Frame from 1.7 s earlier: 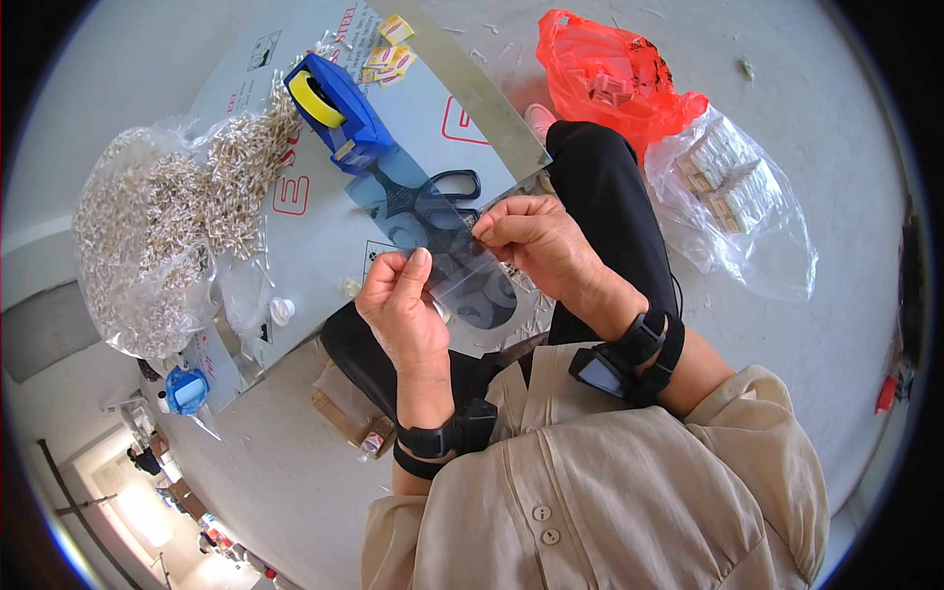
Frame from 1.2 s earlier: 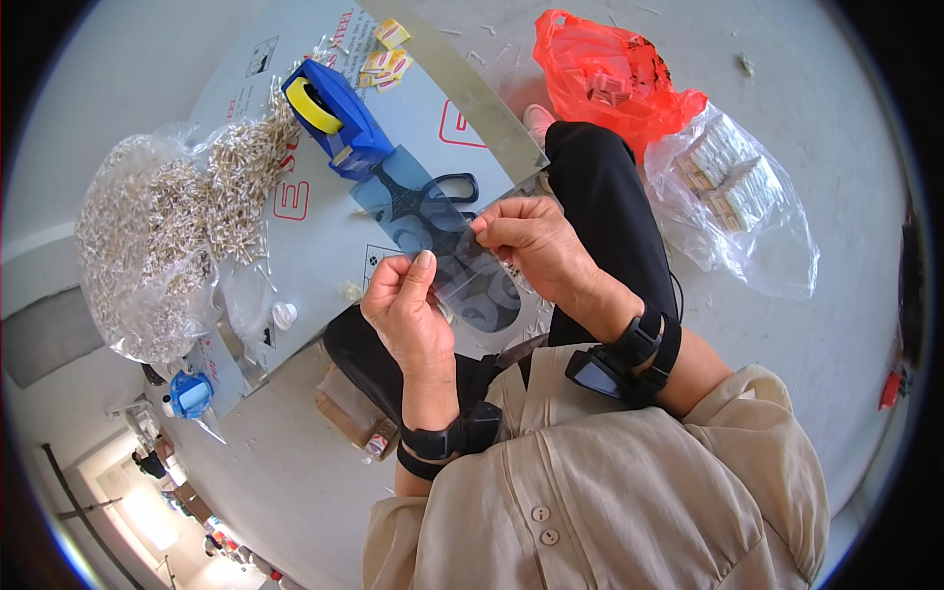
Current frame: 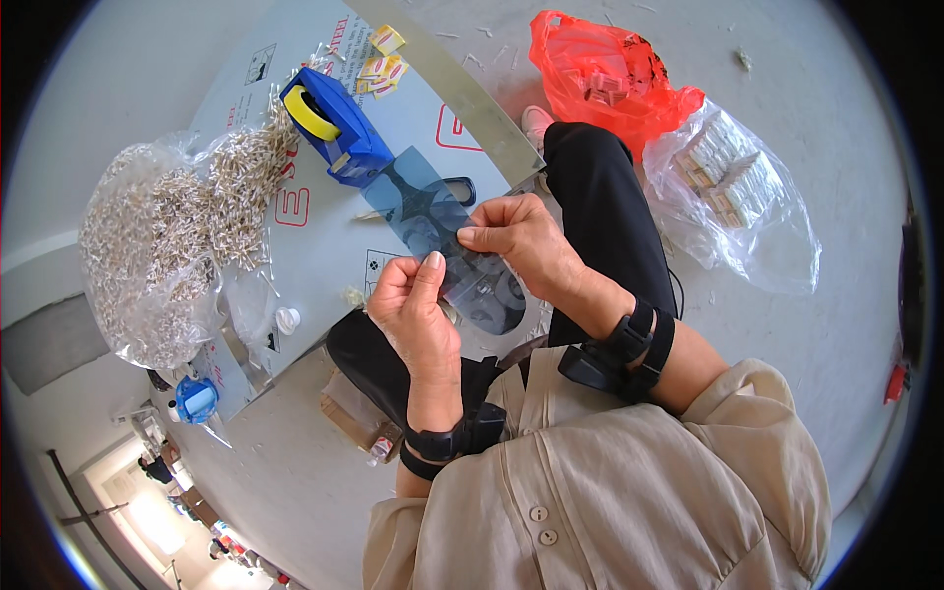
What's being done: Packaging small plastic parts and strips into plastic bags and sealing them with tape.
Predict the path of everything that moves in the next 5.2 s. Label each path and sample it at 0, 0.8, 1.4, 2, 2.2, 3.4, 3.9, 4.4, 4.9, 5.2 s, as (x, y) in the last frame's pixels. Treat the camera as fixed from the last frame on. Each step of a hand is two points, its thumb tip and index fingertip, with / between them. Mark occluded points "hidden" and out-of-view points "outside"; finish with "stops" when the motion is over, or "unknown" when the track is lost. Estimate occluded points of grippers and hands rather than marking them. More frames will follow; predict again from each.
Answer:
dark blue patterned strip in a clear sleeve: (445, 240) (479, 232) (488, 264) (510, 242) (545, 216) (557, 217) stops
left hand: (434, 253)/(432, 271) (482, 253)/(471, 256) (462, 266)/(460, 254) (479, 263)/(473, 269) (496, 259)/(491, 260) (494, 161)/(469, 162) (488, 150)/(462, 157) (462, 131)/(431, 140) (450, 114)/(450, 104) (464, 133)/(457, 143)
right hand: (458, 234)/(467, 242) (527, 232)/(531, 224) (515, 237)/(511, 227) (511, 256)/(515, 250) (538, 235)/(541, 225) (555, 230)/(560, 229) (558, 228)/(564, 233) (559, 231)/(566, 225) stops

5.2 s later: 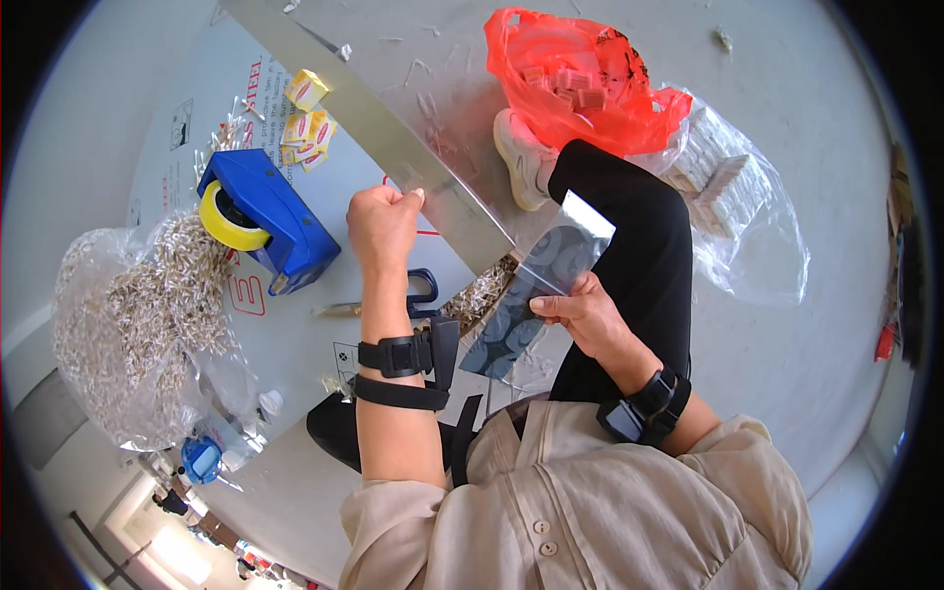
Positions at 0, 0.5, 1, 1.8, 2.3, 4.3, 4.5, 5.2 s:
dark blue patterned strip in a clear sleeve: (531, 295) (464, 318) (319, 402) (304, 410) (309, 409) (449, 199) (445, 208) (278, 339)
left hand: (416, 196)/(409, 210) (461, 350)/(457, 337) (341, 423)/(343, 408) (324, 425)/(322, 412) (326, 424)/(320, 410) (402, 210)/(397, 215) (395, 233)/(389, 233) (275, 360)/(275, 355)
right hand: (533, 308)/(543, 300) (525, 291)/(521, 282) (486, 204)/(495, 194) stops

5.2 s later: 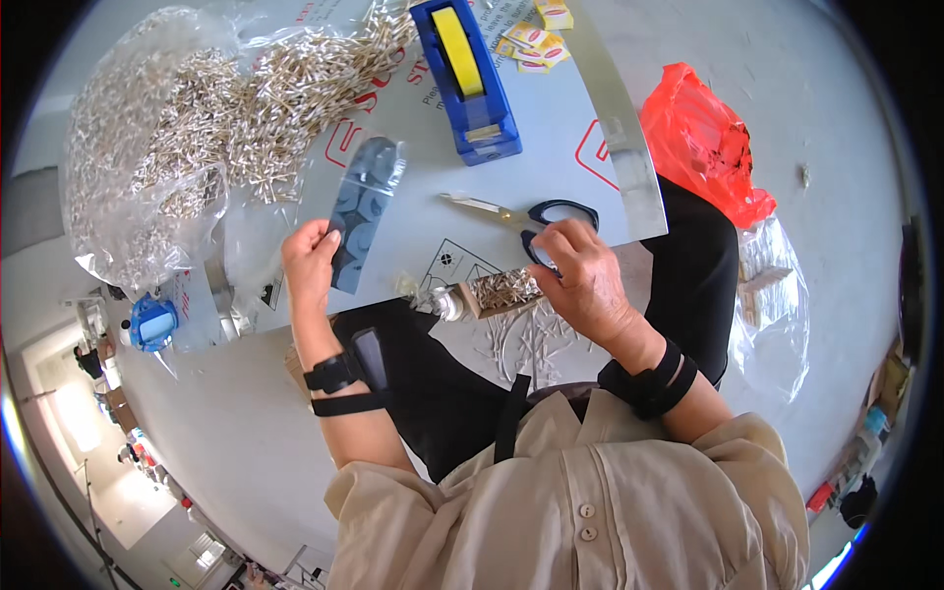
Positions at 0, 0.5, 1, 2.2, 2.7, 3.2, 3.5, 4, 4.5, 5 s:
dark blue patterned strip in a clear sleeve: (361, 211) (389, 205) stops
left hand: (338, 235)/(341, 229) (359, 227)/(351, 215) (405, 307)/(398, 277) (409, 294)/(406, 283) (410, 287)/(409, 284) (404, 288)/(403, 276) (395, 312)/(390, 285) (413, 305)/(410, 287) (392, 274)/(380, 267) (417, 285)/(414, 270)
right hand: (542, 270)/(545, 248) (510, 291)/(513, 287) (436, 292)/(441, 299) (484, 313)/(471, 314) (467, 310)/(460, 301) (430, 288)/(433, 290) (431, 305)/(426, 307) (407, 324)/(408, 323) (428, 328)/(411, 283) (603, 270)/(601, 239)

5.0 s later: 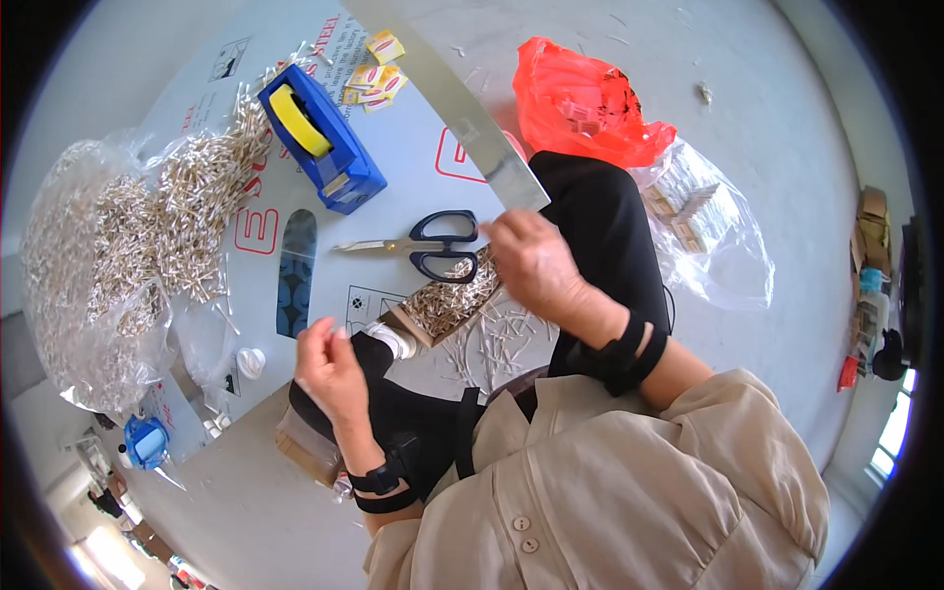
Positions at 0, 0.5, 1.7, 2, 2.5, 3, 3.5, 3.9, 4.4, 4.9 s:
left hand: (340, 333)/(333, 322) (484, 309)/(481, 294) (360, 475)/(363, 476) (397, 432)/(396, 431) (370, 470)/(368, 473) (361, 492)/(359, 494) (354, 499)/(345, 502) (355, 483)/(350, 483) (356, 481)/(350, 481) (348, 442)/(343, 440)
right hand: (501, 260)/(486, 233) (537, 226)/(513, 188) (512, 293)/(520, 288) (493, 333)/(489, 328) (489, 334)/(484, 325) (463, 347)/(458, 339) (317, 393)/(316, 389) (264, 353)/(255, 352) (262, 347)/(251, 348) (255, 345)/(252, 345)

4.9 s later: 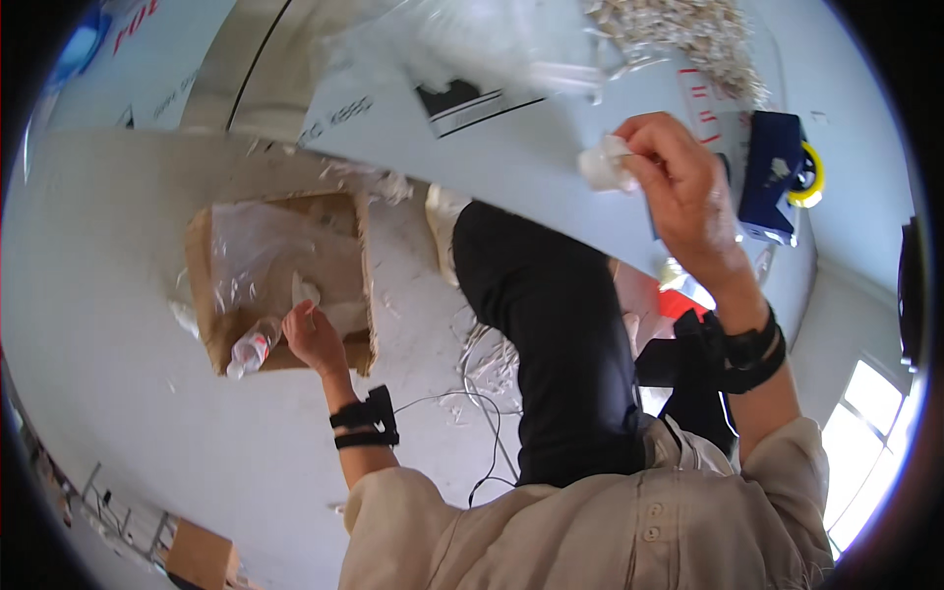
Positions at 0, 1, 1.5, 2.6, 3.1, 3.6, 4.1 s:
white tissue sheet: (347, 317) (347, 317) (347, 316) (281, 352) (511, 448) (712, 408) (666, 405)
small white tissue wad: (618, 156) (611, 171) (627, 166) (607, 174) stops
left hand: (311, 315)/(308, 307) (345, 342)/(341, 331) (358, 322)/(354, 300) (251, 383)/(272, 327) (305, 461)/(429, 333) (597, 432)/(588, 347) (456, 337)/(459, 338)
right hand: (634, 158)/(642, 156) (632, 177)/(632, 160) (655, 175)/(643, 147) (646, 189)/(653, 145) (603, 409)/(586, 353) (623, 416)/(649, 370) (620, 364)/(620, 362)

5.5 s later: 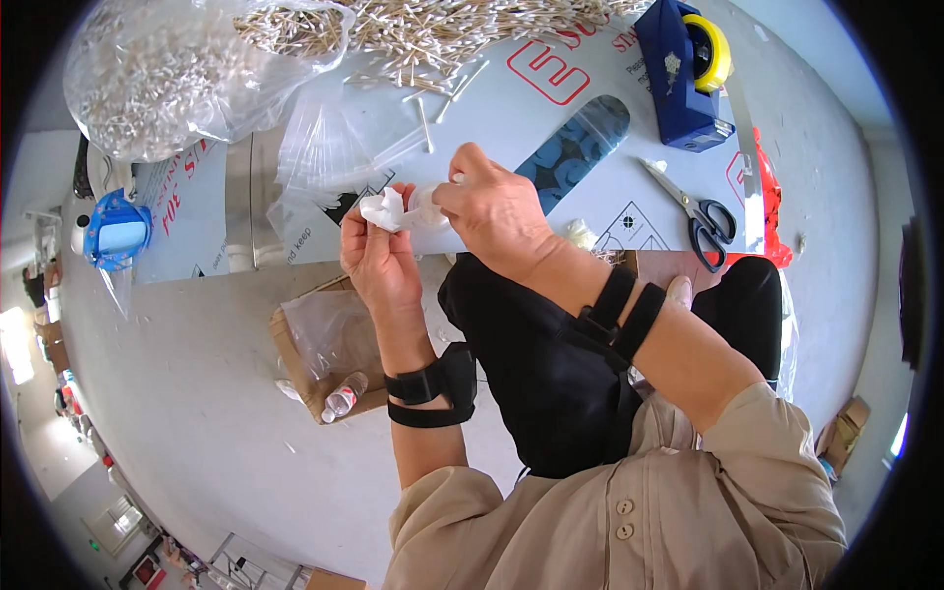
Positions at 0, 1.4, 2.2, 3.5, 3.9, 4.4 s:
small white plastic cup: (426, 211) (444, 218) (449, 192) (534, 186) stops
white tissue sheet: (457, 183) (505, 209) (564, 226) (750, 296) (735, 325) (728, 312)
small white tissue wad: (383, 209) (478, 174) (537, 182) (752, 257) (738, 228) (734, 221)
left hand: (377, 209)/(376, 204) (431, 225)/(431, 208) (455, 220)/(451, 206) (749, 291)/(749, 286) (730, 313)/(726, 308) (726, 307)/(721, 303)
right hand: (454, 208)/(451, 201) (490, 174)/(483, 180) (557, 180)/(551, 184) (762, 258)/(760, 262) (738, 242)/(744, 234) (740, 236)/(743, 227)

